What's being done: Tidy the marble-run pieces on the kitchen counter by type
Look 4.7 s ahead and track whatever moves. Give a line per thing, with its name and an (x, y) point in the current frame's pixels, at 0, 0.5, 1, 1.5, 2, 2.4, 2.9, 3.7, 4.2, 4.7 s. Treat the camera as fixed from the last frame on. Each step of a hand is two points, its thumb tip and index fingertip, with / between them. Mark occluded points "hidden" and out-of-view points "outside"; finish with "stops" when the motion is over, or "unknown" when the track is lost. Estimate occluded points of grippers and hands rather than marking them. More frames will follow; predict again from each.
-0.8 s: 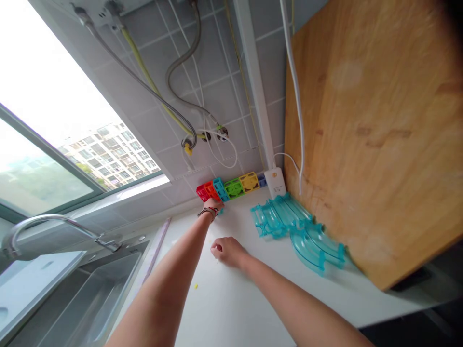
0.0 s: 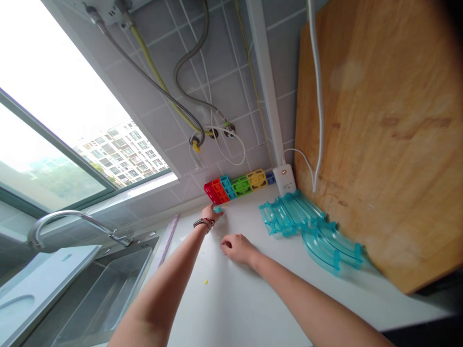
small translucent teal ring piece: (218, 209) (206, 207) (209, 204) stops
small translucent teal ring piece: (218, 211) (206, 209) (209, 206) stops
lilac twist snake puzzle: (169, 242) (169, 242) (169, 242) (169, 242) (169, 242) (169, 242) (157, 255) (138, 326) (146, 280) (133, 265)
left hand: (219, 209)/(217, 206) (209, 208)/(206, 204) (212, 205)/(209, 202) (206, 208)/(203, 206) (206, 206)/(203, 204) (191, 231)/(194, 225) (164, 256)/(160, 253) (187, 288)/(195, 272) (187, 260)/(191, 256) (183, 250)/(186, 244)
right hand: (223, 247)/(220, 250) (222, 247)/(220, 246) (222, 247)/(220, 248) (222, 248)/(220, 250) (222, 248)/(220, 250) (222, 247)/(220, 248) (223, 246)/(221, 249) (229, 229)/(231, 234) (236, 223)/(239, 227) (232, 224)/(236, 228)

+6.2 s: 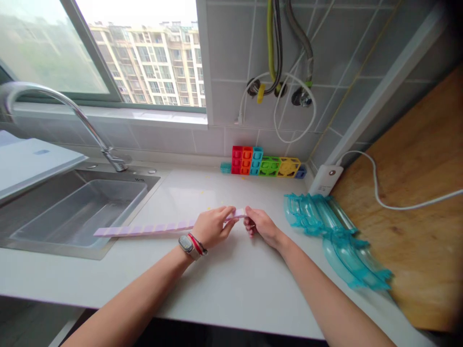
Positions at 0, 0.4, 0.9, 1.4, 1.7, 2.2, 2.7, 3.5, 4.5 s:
lilac twist snake puzzle: (174, 227) (172, 227) (171, 228) (171, 228) (170, 226) (168, 227) (167, 226) stops
left hand: (238, 220)/(235, 214) (237, 220)/(234, 214) (236, 218)/(232, 216) (237, 218)/(232, 218) (236, 218)/(234, 210) (234, 226)/(235, 219) (236, 227)/(234, 224) (235, 230)/(232, 227) (236, 220)/(235, 211)
right hand: (246, 207)/(246, 223) (246, 207)/(245, 215) (246, 215)/(241, 210) (246, 216)/(240, 210) (245, 215)/(240, 209) (243, 225)/(238, 222) (239, 226)/(240, 226) (238, 228)/(243, 232) (253, 203)/(249, 215)

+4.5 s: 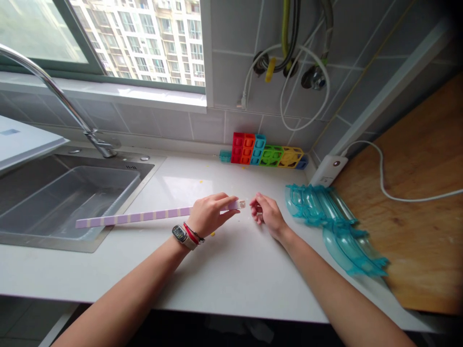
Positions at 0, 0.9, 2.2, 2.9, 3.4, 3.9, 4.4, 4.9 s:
lilac twist snake puzzle: (165, 214) (178, 214) (180, 213) (182, 213) (182, 214) (184, 214) (185, 218) (189, 210)
right hand: (256, 193)/(251, 205) (246, 197)/(246, 211) (251, 197)/(248, 217) (243, 210)/(243, 210) (242, 205)/(250, 212) (240, 210)/(239, 206) (244, 210)/(243, 208) (252, 196)/(246, 210)

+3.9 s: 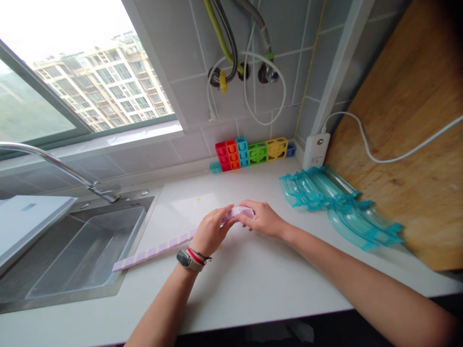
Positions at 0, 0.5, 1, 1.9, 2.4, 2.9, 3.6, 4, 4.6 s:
lilac twist snake puzzle: (185, 237) (186, 241) (188, 232) (190, 245) (190, 245) (195, 242) (195, 238) (197, 243) (197, 244)
left hand: (237, 220)/(235, 208) (236, 221)/(237, 213) (235, 220)/(232, 211) (234, 217)/(232, 209) (234, 215)/(233, 210) (241, 223)/(241, 217) (236, 222)/(234, 214) (237, 220)/(235, 219) (236, 221)/(235, 218)
right hand: (237, 218)/(236, 214) (239, 217)/(240, 215) (243, 201)/(242, 216) (234, 212)/(236, 211) (234, 212)/(231, 206) (243, 202)/(245, 219) (242, 202)/(244, 208) stops

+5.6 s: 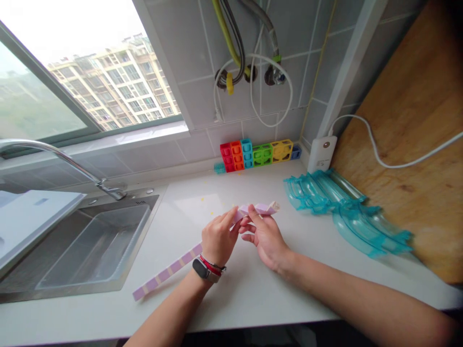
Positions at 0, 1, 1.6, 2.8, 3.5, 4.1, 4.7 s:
lilac twist snake puzzle: (205, 245) (206, 240) (208, 237) (219, 239) (221, 227) (233, 216) (233, 229)
left hand: (237, 219)/(237, 208) (245, 224)/(240, 216) (238, 221)/(234, 225) (252, 230)/(245, 221) (241, 220)/(237, 216) (241, 220)/(237, 211) (248, 227)/(244, 220)
right hand: (248, 207)/(245, 217) (247, 199)/(251, 213) (248, 208)/(250, 213) (242, 205)/(251, 220) (243, 212)/(247, 216) (242, 207)/(245, 208) (244, 202)/(249, 215)

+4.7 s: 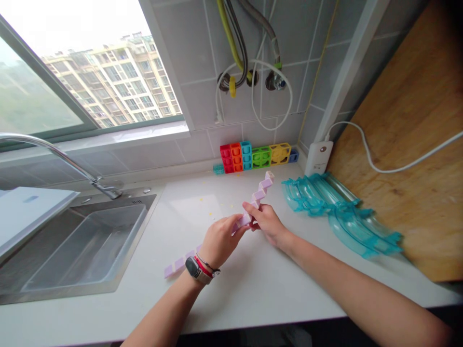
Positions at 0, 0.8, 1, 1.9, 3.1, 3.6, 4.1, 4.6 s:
lilac twist snake puzzle: (233, 229) (228, 222) (230, 219) (236, 213) (236, 215) (243, 213) (248, 208) (249, 216)
left hand: (247, 228)/(243, 220) (241, 222)/(236, 221) (240, 222)/(234, 220) (240, 218)/(235, 215) (242, 222)/(237, 221) (239, 218)/(234, 217) (239, 220)/(236, 217) (249, 228)/(246, 224)
right hand: (244, 203)/(249, 216) (243, 208)/(247, 213) (239, 212)/(245, 217) (246, 204)/(243, 207) (245, 206)/(246, 209) (242, 213)/(246, 218) (241, 211)/(241, 206) (243, 207)/(250, 217)

